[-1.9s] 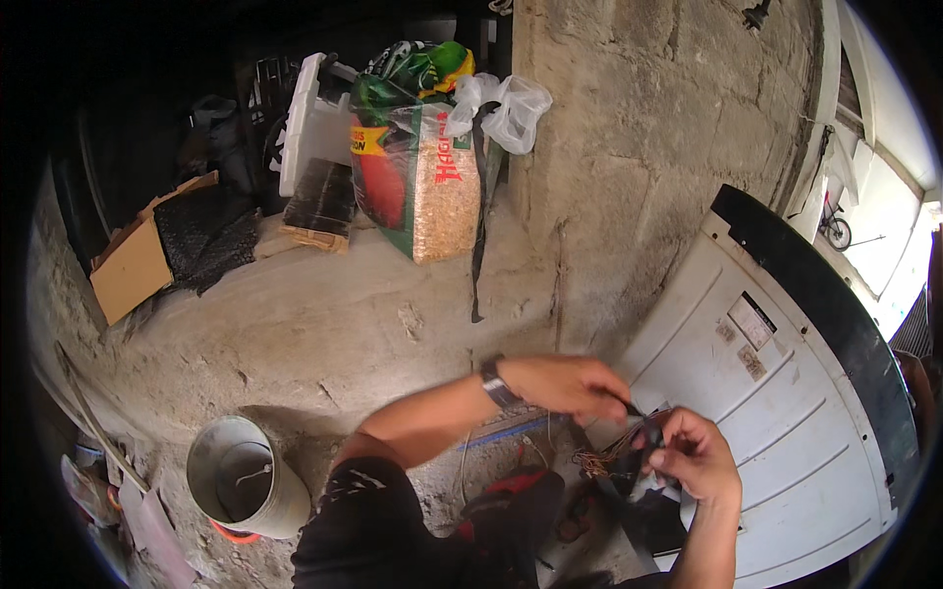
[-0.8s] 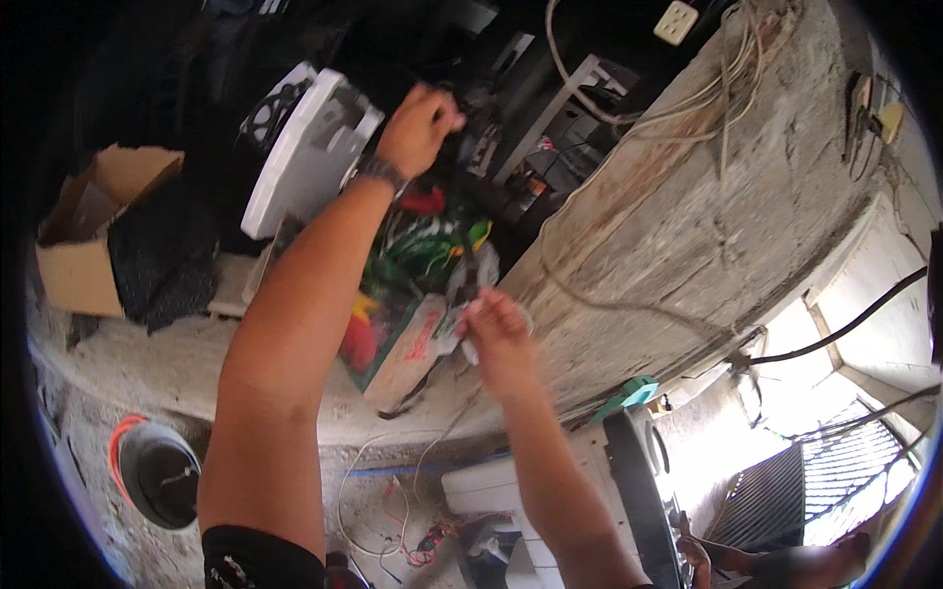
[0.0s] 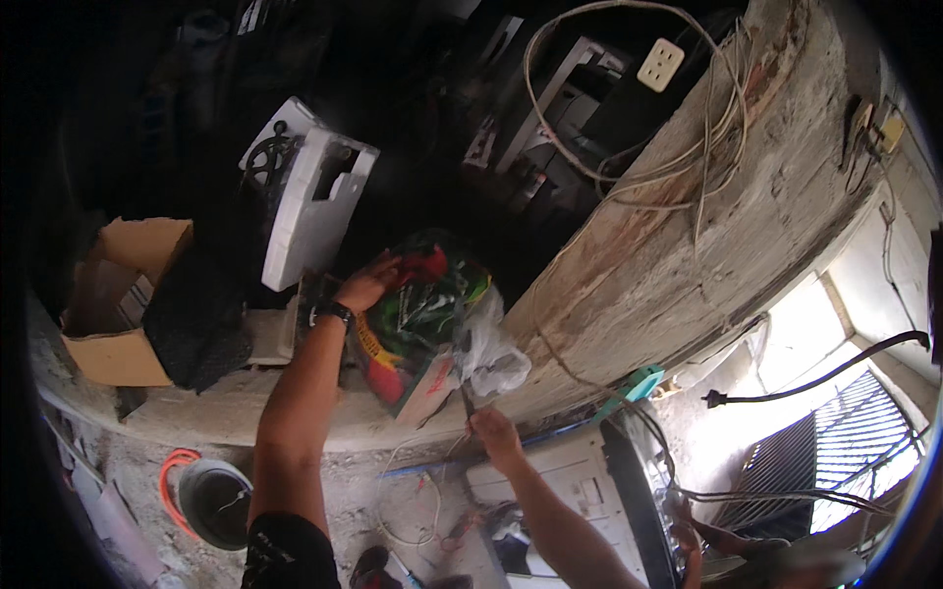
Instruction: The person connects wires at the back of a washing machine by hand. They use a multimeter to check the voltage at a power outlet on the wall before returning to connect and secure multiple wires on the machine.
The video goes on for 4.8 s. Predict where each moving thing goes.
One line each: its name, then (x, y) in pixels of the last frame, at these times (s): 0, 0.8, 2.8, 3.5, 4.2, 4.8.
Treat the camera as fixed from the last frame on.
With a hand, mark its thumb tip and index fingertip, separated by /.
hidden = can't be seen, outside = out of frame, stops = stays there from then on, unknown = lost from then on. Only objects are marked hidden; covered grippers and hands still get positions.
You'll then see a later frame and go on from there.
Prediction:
black power cord with plug: hidden hidden outside (315, 21) (476, 517) (465, 504)
left hand: (395, 271)/(399, 261) (404, 275)/(413, 261) outside (342, 35)/(348, 46) (477, 529)/(479, 526) (451, 506)/(454, 503)
right hand: (475, 421)/(473, 420) (508, 512)/(507, 503) (576, 524)/(573, 516) (504, 506)/(491, 511) (500, 545)/(490, 537) (724, 481)/(722, 468)

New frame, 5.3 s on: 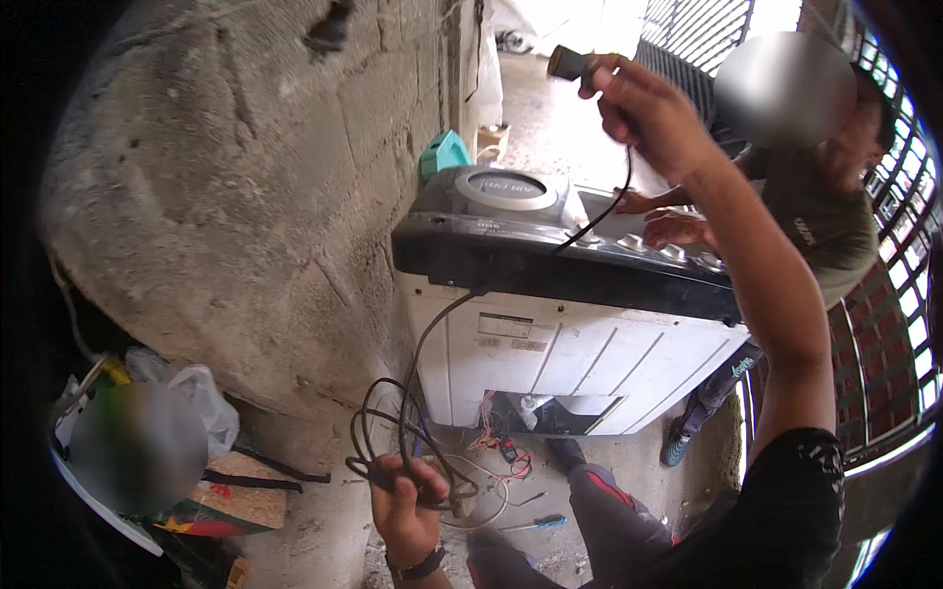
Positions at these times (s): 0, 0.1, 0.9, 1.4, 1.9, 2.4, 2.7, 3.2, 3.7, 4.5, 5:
black power cord with plug: (398, 449) (426, 428) (551, 40) hidden hidden hidden hidden hidden (427, 390) (426, 510) (448, 560)
left hand: (398, 484)/(397, 462) (419, 485)/(412, 465) (435, 348)/(420, 345) (472, 334)/(455, 348) (506, 386)/(492, 388) (480, 417)/(463, 419) (477, 401)/(458, 404) (463, 417)/(478, 414) (463, 381)/(454, 384) (428, 512)/(439, 514) (456, 560)/(446, 568)
right hand: (598, 77)/(578, 68) (603, 64)/(579, 47) outside unknown

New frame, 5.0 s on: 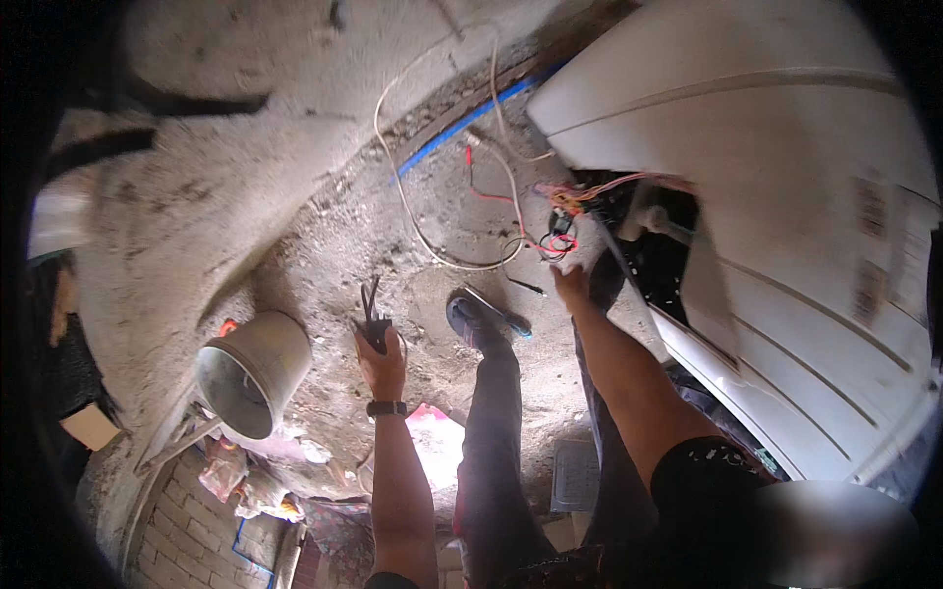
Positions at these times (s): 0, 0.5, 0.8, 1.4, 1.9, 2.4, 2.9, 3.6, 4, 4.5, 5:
black power cord with plug: (374, 321) (381, 279) (380, 299) hidden hidden hidden hidden hidden hidden hidden hidden
red and black clamp multimeter with probes: (561, 221) (553, 218) (517, 290) hidden hidden hidden hidden hidden hidden hidden hidden
left hand: (384, 332)/(365, 327) (390, 280)/(386, 281) (390, 306)/(371, 310) unknown
right hand: (540, 266)/(565, 262) (543, 232)/(572, 230) (524, 319)/(540, 307) unknown

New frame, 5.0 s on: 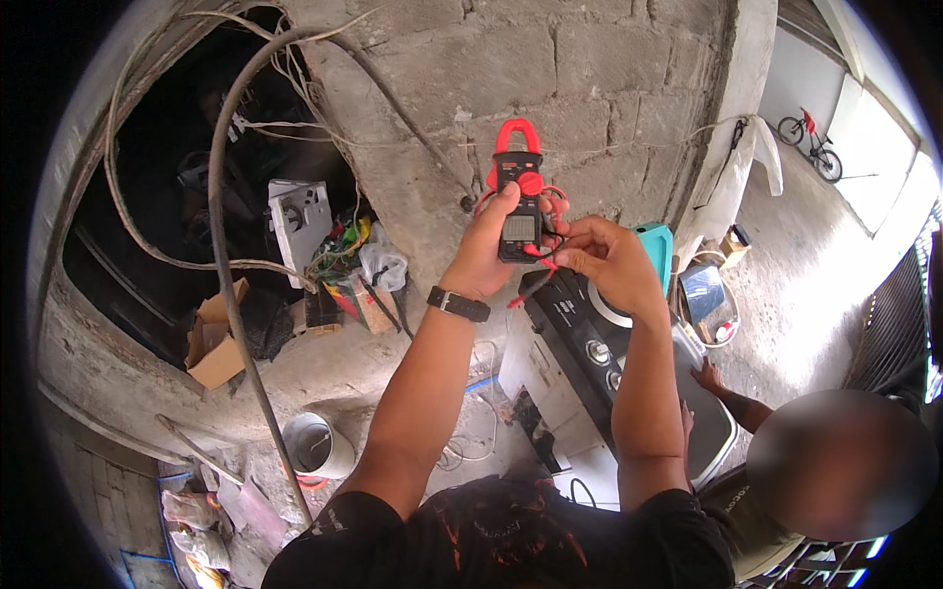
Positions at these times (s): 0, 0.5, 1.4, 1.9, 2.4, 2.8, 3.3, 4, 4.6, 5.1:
red and black clamp multimeter with probes: (519, 191) (489, 170) (488, 209) (498, 178) (501, 159) (495, 152) (490, 146) (481, 135) stops
left hand: (512, 182)/(549, 202) (476, 161)/(512, 175) (501, 221)/(515, 222) (509, 193)/(521, 194) (466, 164)/(524, 172) (458, 153)/(519, 159) (452, 147)/(517, 151) (440, 139)/(510, 140) stops
right hand: (565, 251)/(567, 236) (541, 278)/(541, 270) outside outside outside outside stops

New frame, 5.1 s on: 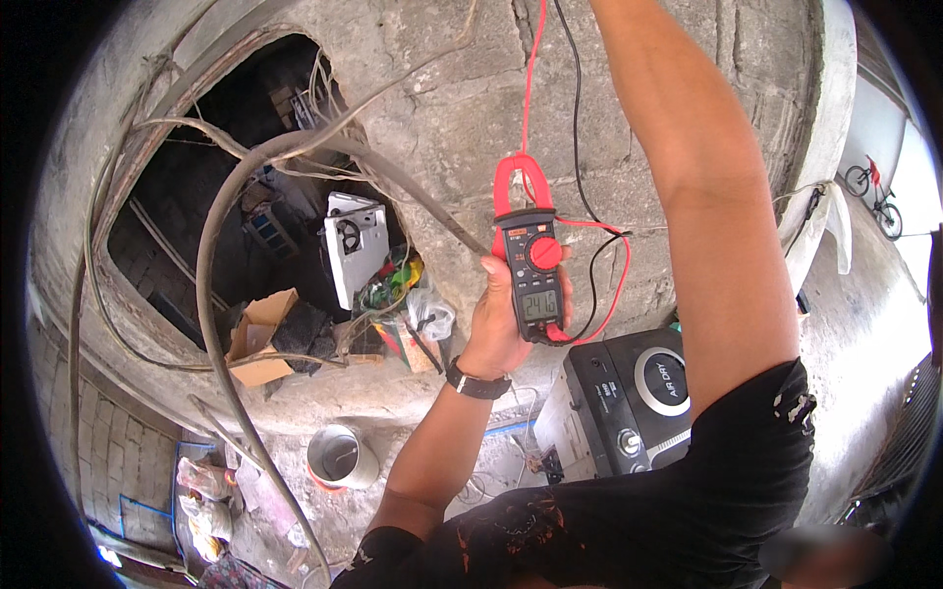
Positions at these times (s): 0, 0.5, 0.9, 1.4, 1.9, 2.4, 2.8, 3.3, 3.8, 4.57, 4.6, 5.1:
red and black clamp multimeter with probes: (530, 250) (540, 265) (525, 327) (475, 452) (460, 441) (467, 471) (467, 474) (431, 450) (427, 462) (472, 438) stops
left hand: (478, 259)/(565, 251) (486, 275)/(563, 271) (484, 327)/(549, 327) (465, 446)/(487, 446) (451, 442)/(469, 441) (456, 466)/(474, 473) (460, 470)/(476, 477) (424, 445)/(440, 452) (418, 457)/(438, 461) (463, 434)/(476, 439) (463, 434)/(477, 440) (463, 441)/(477, 447)
right hand: outside outside outside (583, 346)/(583, 345) (492, 436)/(494, 440) (499, 474)/(501, 475) (477, 495)/(487, 487) (404, 573)/(409, 574) outside outside outside outside

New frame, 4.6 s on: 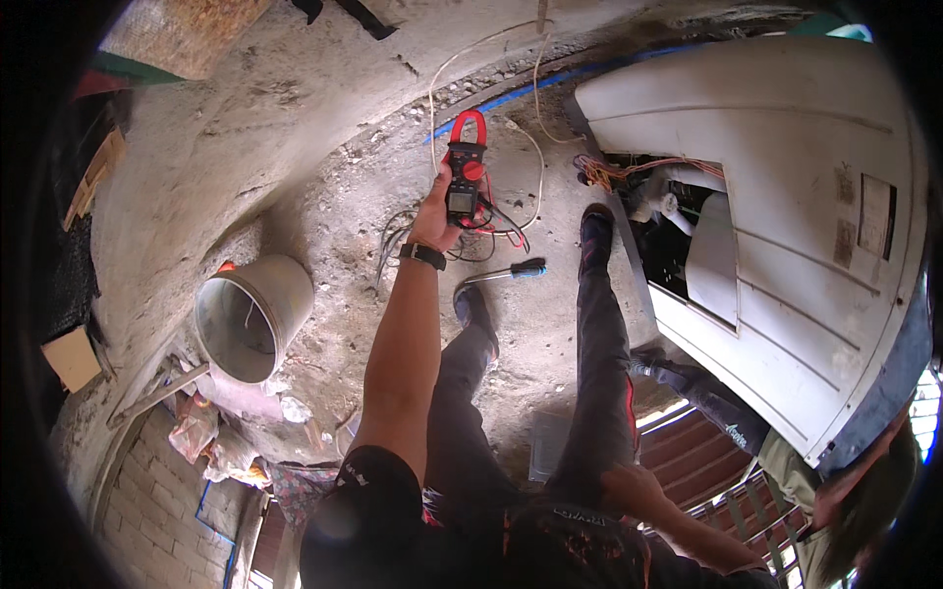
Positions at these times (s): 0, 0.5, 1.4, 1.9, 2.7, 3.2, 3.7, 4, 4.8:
red and black clamp multimeter with probes: (466, 168) (463, 181) (484, 140) (449, 115) (472, 135) stops
left hand: (440, 165)/(473, 164) (441, 178)/(473, 176) (473, 141)/(486, 144) (450, 112)/(435, 120) (519, 152)/(521, 149) (545, 178)/(548, 175) (563, 183)/(560, 173) (597, 157)/(569, 120) (584, 193)/(585, 188)
right hand: (603, 498)/(608, 486) (606, 525)/(612, 513) (615, 495)/(611, 491) (586, 326)/(585, 312) (566, 418)/(575, 399) (553, 426)/(561, 410) (550, 432)/(557, 408) (649, 400)/(662, 394) (602, 201)/(611, 192)

